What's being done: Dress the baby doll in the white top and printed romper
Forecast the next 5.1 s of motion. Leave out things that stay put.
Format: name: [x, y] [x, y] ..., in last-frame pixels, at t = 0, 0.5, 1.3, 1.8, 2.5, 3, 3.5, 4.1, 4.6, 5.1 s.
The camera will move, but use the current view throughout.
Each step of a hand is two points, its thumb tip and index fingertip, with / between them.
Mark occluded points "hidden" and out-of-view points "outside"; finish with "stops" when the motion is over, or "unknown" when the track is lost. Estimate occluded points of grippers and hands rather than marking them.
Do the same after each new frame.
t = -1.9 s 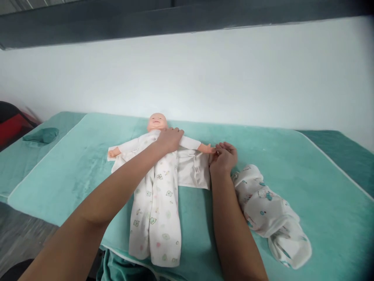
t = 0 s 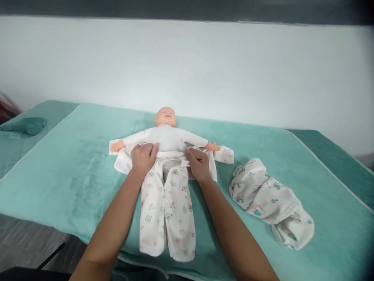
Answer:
baby doll: [167, 145] [167, 145] [167, 145] [167, 145] [167, 145] [167, 145] [167, 145] [167, 145] [163, 158] [145, 135]
green-printed baby pants: [167, 203] [167, 209] [159, 224] [161, 223] outside hidden hidden outside [113, 212] [113, 212]
left hand: [155, 145]/[151, 156] [155, 164]/[151, 164] [145, 202]/[147, 187] [152, 246]/[156, 206] outside outside/[102, 275] unknown
right hand: [185, 150]/[194, 165] [180, 180]/[182, 179] [178, 200]/[179, 189] [165, 239]/[173, 201] [183, 277]/[175, 255] unknown

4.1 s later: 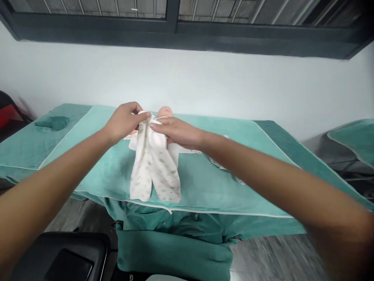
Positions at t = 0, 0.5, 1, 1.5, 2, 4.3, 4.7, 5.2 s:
baby doll: [164, 119] [164, 136] [150, 123] [125, 124] stops
green-printed baby pants: [154, 161] [138, 163] [138, 163] [138, 163] [141, 166] hidden hidden hidden
white top with teal print: [225, 167] [225, 167] [225, 167] [225, 167] [225, 167] [225, 167] [225, 167] [262, 141]
left hand: [148, 115]/[143, 117] [158, 142]/[157, 143] [143, 123]/[146, 127] [121, 132]/[123, 125] [144, 149]/[158, 137] [114, 228]/[111, 208] [199, 184]/[204, 176] [225, 151]/[226, 152]
right hand: [149, 126]/[153, 133] [167, 120]/[172, 113] [153, 110]/[159, 105] [153, 113]/[157, 115] [164, 151]/[167, 151] [199, 153]/[195, 152] [243, 168]/[244, 160] [234, 162]/[238, 153]

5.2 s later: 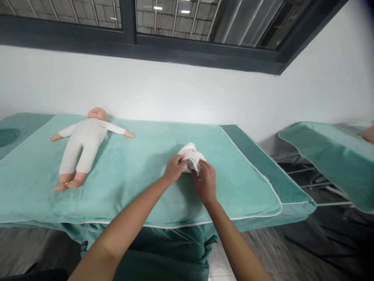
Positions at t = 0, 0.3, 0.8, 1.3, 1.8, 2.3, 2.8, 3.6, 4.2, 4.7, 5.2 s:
white top with teal print: [191, 158] [176, 159] [160, 162] [128, 156] [122, 160] [134, 162] [136, 167] [143, 159] [143, 164] [150, 161] [146, 159]
teal-printed baby pants: hidden hidden hidden [155, 192] [204, 176] [209, 178] stops
left hand: [187, 160]/[188, 161] [175, 147]/[175, 151] [143, 139]/[147, 140] [124, 125]/[126, 129] [120, 125]/[123, 131] [143, 128]/[142, 137] [122, 134]/[128, 135] [117, 142]/[114, 141] [131, 154]/[135, 150] [137, 146]/[137, 140] [138, 145]/[135, 137]
right hand: [195, 171]/[198, 161] [174, 164]/[179, 153] [191, 159]/[187, 153] [157, 201]/[151, 181] [200, 174]/[201, 170] [176, 169]/[180, 150] [140, 136]/[141, 139] [177, 142]/[169, 139] [153, 157]/[147, 155] [166, 143]/[167, 138] [148, 146]/[148, 145]

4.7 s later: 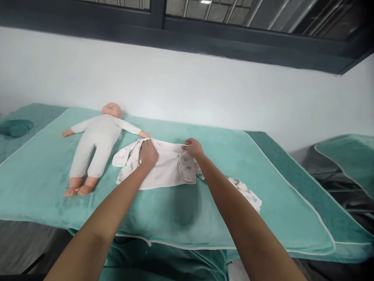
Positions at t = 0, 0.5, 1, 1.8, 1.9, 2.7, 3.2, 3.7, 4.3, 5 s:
left hand: [152, 148]/[151, 141] [153, 148]/[150, 137] [152, 147]/[149, 136] [156, 149]/[157, 145] [157, 150]/[158, 144] [163, 154]/[164, 146] [154, 165]/[157, 163] [153, 163]/[155, 161] stops
right hand: [185, 147]/[185, 141] [165, 150]/[163, 148] [170, 152]/[168, 137] [161, 151]/[161, 144] [160, 150]/[161, 144] [177, 190]/[170, 181] [184, 185]/[176, 182] [185, 180]/[182, 184] [200, 164]/[204, 163] [207, 157]/[208, 151]

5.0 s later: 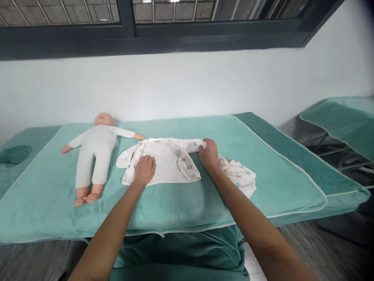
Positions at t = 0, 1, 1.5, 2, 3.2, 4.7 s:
white top with teal print: [164, 161] [160, 162] [160, 162] [160, 162] [158, 166] [158, 166]
left hand: [154, 161]/[154, 162] [130, 161]/[131, 154] [125, 157]/[130, 151] [124, 161]/[130, 154] [142, 189]/[149, 185] [86, 149]/[94, 150]
right hand: [200, 146]/[200, 140] [148, 159]/[146, 156] [149, 159]/[146, 156] [149, 161]/[146, 157] [147, 160]/[149, 151] [100, 125]/[109, 125]

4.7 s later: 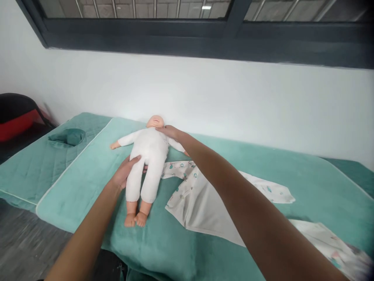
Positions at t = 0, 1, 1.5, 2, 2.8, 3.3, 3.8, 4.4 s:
baby doll: [150, 151] [254, 217] [253, 219] [266, 227] [275, 233] [371, 275] [371, 275] [237, 206]
white top with teal print: [207, 201] [207, 201] [196, 196] [201, 197] [209, 199] [209, 193] [233, 205] [232, 200]
right hand: [156, 127]/[161, 128] [224, 168]/[220, 157] [194, 169]/[191, 163] [200, 175]/[201, 171] [210, 168]/[203, 166] [272, 194]/[262, 191] [248, 185]/[244, 184] [283, 185]/[279, 181]

